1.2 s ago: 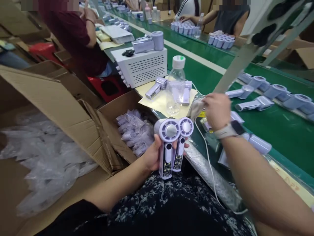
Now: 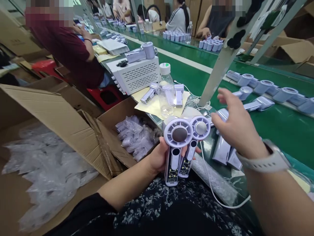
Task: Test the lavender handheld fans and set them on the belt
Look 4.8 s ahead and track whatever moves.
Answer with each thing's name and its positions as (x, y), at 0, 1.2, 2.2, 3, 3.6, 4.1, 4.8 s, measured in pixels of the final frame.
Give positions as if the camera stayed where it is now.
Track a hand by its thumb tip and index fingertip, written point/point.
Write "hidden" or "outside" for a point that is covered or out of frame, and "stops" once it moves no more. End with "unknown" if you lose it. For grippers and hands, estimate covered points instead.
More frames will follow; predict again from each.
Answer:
lavender handheld fan: (175, 148) (268, 187) (200, 151) hidden hidden hidden (175, 146)
lavender handheld fan: (193, 143) (302, 194) (220, 150) hidden hidden hidden (195, 139)
off-white wiping cloth: hidden (225, 135) (230, 144) hidden hidden hidden (216, 108)
left hand: (160, 136)/(183, 158) (270, 167)/(277, 195) (203, 156)/(213, 159) unknown
right hand: (209, 114)/(212, 92) (299, 194)/(283, 180) (235, 140)/(234, 129) unknown

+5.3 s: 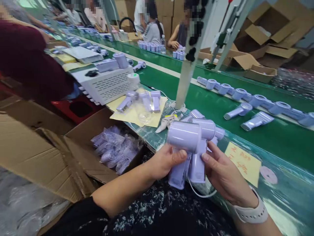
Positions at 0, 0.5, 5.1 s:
lavender handheld fan: (183, 151) (240, 164) (178, 163)
lavender handheld fan: (201, 146) (281, 192) hidden
left hand: (188, 153)/(199, 148) (239, 166)/(246, 159) (184, 158)/(180, 135)
right hand: (200, 152)/(192, 138) (288, 183)/(269, 187) unknown

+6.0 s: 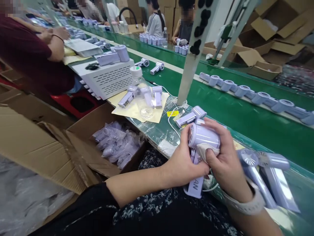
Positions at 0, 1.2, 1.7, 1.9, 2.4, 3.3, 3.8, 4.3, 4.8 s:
lavender handheld fan: (200, 156) (183, 151) (169, 153) (176, 154) (184, 158) (161, 149) (168, 146) (153, 146) (195, 142)
off-white wiping cloth: (206, 152) (222, 121) (190, 143) (196, 148) (202, 155) (198, 129) (186, 143) (199, 95) (172, 117)
left hand: (212, 164)/(192, 126) (197, 166)/(179, 126) (193, 164)/(170, 123) (193, 169)/(176, 123) (197, 171)/(184, 129) (181, 158)/(168, 125) (183, 158)/(167, 123) (169, 152)/(151, 123) (185, 144)/(178, 118)
right hand: (208, 146)/(208, 129) (220, 106)/(211, 103) (188, 133)/(181, 121) (197, 146)/(188, 127) (196, 152)/(192, 134) (184, 119)/(185, 117) (180, 137)/(177, 125) (192, 87)/(189, 87) (187, 152)/(187, 130)

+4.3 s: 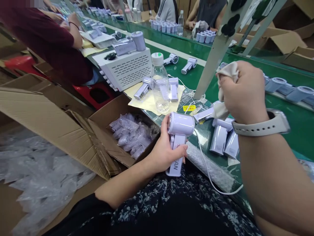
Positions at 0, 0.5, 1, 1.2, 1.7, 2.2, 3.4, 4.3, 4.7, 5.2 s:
lavender handheld fan: (179, 140) (240, 140) outside hidden hidden hidden hidden hidden hidden hidden
lavender handheld fan: (284, 177) (284, 177) (284, 177) (284, 177) (226, 128) (213, 123) (215, 124) (238, 152) (236, 134) (238, 140)
lavender handheld fan: outside outside outside outside (253, 131) (233, 124) (242, 123) (277, 148) (293, 159) (278, 164)
off-white wiping cloth: (226, 85) (189, 111) stops
left hand: (189, 146)/(169, 115) (214, 141)/(201, 111) (253, 169)/(252, 161) (265, 180)/(262, 173) (251, 129)/(241, 131) (227, 116)/(225, 128) (216, 116)/(230, 135) (247, 149)/(240, 141) (269, 168)/(258, 143) (273, 175)/(255, 156)
right hand: (220, 75)/(215, 76) (213, 149)/(210, 125) outside (305, 195)/(302, 189) (226, 165)/(235, 142) (236, 158)/(241, 164) (237, 162)/(231, 180) (261, 176)/(258, 153) (302, 180)/(284, 166) (289, 181)/(263, 167)

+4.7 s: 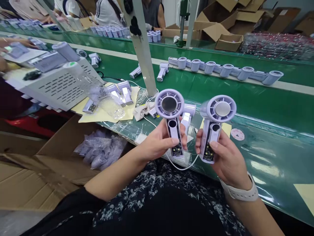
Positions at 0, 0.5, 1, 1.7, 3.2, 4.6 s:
lavender handheld fan: (172, 119) (175, 125) (173, 123) (174, 125) (79, 146) (80, 154)
lavender handheld fan: (214, 125) (206, 133) (204, 136) (202, 137) (75, 138) (77, 144)
clear plastic bottle with white cap: (97, 93) (97, 93) (97, 93) (97, 93) (111, 155) (100, 95)
left hand: (181, 141)/(181, 122) (184, 144)/(182, 133) (181, 134)/(177, 127) (181, 136)/(178, 129) (48, 149)/(88, 142) (55, 155)/(89, 149)
right hand: (208, 139)/(204, 133) (199, 144)/(192, 140) (198, 143)/(194, 136) (202, 141)/(194, 141) (114, 125)/(114, 142) (91, 105)/(101, 89)

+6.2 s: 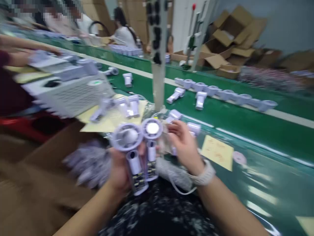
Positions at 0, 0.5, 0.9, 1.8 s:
lavender handheld fan: hidden hidden (224, 156) (215, 170)

